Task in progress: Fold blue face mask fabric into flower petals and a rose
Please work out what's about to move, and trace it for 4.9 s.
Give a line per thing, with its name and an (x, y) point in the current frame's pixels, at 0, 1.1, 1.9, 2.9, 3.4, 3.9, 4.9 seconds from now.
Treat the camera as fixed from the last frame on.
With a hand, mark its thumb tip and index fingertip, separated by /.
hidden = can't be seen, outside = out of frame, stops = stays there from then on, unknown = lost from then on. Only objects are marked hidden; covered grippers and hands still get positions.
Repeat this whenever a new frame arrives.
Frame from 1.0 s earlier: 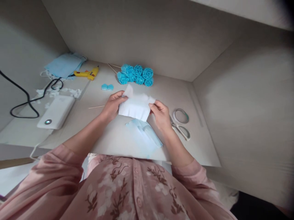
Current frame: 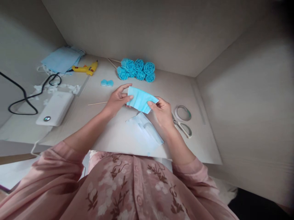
blue mask fabric piece with white backing: (142, 100) (137, 115) (143, 109) (132, 118) stops
wooden skewer with blue tip: (104, 103) (104, 103) (104, 103) (122, 93) (122, 89) (120, 87) (106, 96)
left hand: (135, 96)/(132, 85) (140, 102)/(143, 94) (141, 107)/(136, 110) (121, 92)/(121, 95) (121, 89)/(121, 92) (120, 86)/(121, 91) (137, 100)/(139, 98)
right hand: (147, 102)/(148, 101) (141, 108)/(144, 111) (151, 100)/(151, 103) (142, 109)/(142, 113) (139, 111)/(139, 115) stops

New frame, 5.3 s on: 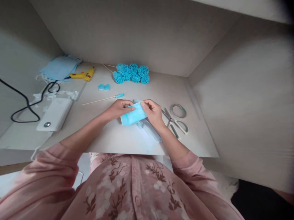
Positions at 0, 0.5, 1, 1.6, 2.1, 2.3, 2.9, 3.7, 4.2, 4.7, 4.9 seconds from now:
blue mask fabric piece with white backing: (134, 115) (134, 113) (134, 105) (151, 91) (152, 91) (144, 100) (132, 105) (120, 108) (115, 94) (125, 103) (125, 103)
long pale blue pleated mask: (145, 134) (145, 134) (145, 134) (145, 134) (145, 134) (145, 134) (145, 134) (148, 126) (161, 126) (135, 135) (135, 136)
left hand: (137, 109)/(133, 111) (134, 108)/(131, 110) (126, 99)/(124, 100) (131, 104)/(130, 107) (133, 108)/(132, 112) (125, 96)/(125, 106) (128, 105)/(130, 96) (122, 104)/(126, 101) (113, 91)/(114, 82) (125, 98)/(125, 92) (123, 98)/(126, 93)
right hand: (141, 103)/(141, 107) (140, 103)/(144, 111) (144, 101)/(145, 107) (163, 91)/(160, 97) (164, 90)/(162, 96) (154, 96)/(153, 100) (147, 100)/(145, 104) (156, 118)/(159, 108) (167, 118)/(167, 110) (141, 127)/(139, 120) (149, 110)/(144, 106)

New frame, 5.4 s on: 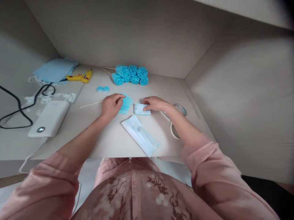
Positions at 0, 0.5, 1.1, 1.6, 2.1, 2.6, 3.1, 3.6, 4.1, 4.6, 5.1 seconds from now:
blue mask fabric piece with white backing: (125, 105) (124, 103) (133, 112) (133, 101) (131, 99) (131, 99) (128, 98) (134, 108) (132, 105) (138, 101) (137, 99)
small stack of folded mask pieces: (142, 109) (146, 119) stops
left hand: (121, 99)/(125, 98) (119, 102)/(118, 93) (129, 107)/(135, 92) (130, 99)/(129, 98) (127, 95)/(126, 95) (126, 96)/(123, 99) (120, 91)/(120, 95) (133, 104)/(130, 90) (132, 104)/(128, 109) (130, 101)/(129, 103) (128, 98)/(127, 100)
right hand: (144, 110)/(143, 106) (141, 100)/(139, 96) (133, 109)/(135, 89) (142, 95)/(142, 85) (138, 100)/(138, 90) (139, 99)/(140, 89) (134, 106)/(134, 91) (135, 103)/(133, 92) (134, 106)/(134, 91) (145, 94)/(144, 96) (148, 93)/(146, 95)

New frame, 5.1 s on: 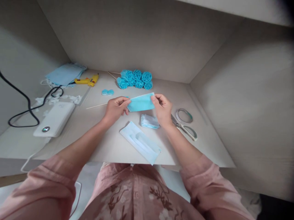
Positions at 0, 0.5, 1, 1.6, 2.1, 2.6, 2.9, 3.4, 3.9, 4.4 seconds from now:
blue mask fabric piece with white backing: (141, 103) (141, 103) (145, 105) (138, 110) (133, 99) (133, 104) (137, 111) (138, 109) (139, 108) (140, 105)
left hand: (132, 101)/(130, 103) (132, 99)/(129, 103) (136, 103)/(133, 108) (137, 105)/(135, 109) (127, 93)/(127, 99) (130, 98)/(125, 106) (135, 107)/(131, 112) (135, 105)/(133, 107) (134, 104)/(132, 106) (131, 103)/(128, 103)
right hand: (152, 96)/(150, 98) (153, 96)/(151, 98) (158, 96)/(155, 98) (137, 110)/(138, 98) (139, 107)/(137, 98) (135, 113)/(135, 98) (136, 108)/(137, 104) (146, 100)/(145, 103) (148, 99)/(148, 102) (152, 96)/(151, 100)

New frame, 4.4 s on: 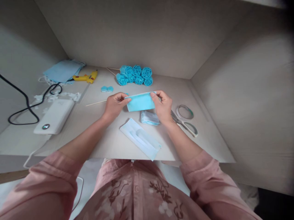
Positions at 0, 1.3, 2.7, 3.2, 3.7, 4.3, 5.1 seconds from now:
left hand: (131, 99)/(128, 99) (129, 96)/(126, 96) (127, 95)/(126, 96) (135, 99)/(130, 100) (136, 100)/(131, 102) (135, 99)/(132, 102) (141, 115)/(143, 108)
right hand: (152, 92)/(151, 96) (151, 94)/(148, 94) (152, 92)/(152, 95) (157, 90)/(155, 93) stops

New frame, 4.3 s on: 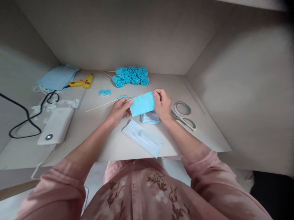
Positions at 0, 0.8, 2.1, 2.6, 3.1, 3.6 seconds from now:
blue mask fabric piece with white backing: (142, 104) (142, 105) (141, 90) (141, 88) (137, 84) (143, 92)
left hand: (135, 101)/(132, 104) (142, 116)/(142, 109) unknown
right hand: (155, 92)/(153, 95) (154, 92)/(152, 95) (138, 103)/(143, 107) (140, 88)/(142, 96) (141, 71)/(145, 82) (141, 73)/(144, 79)

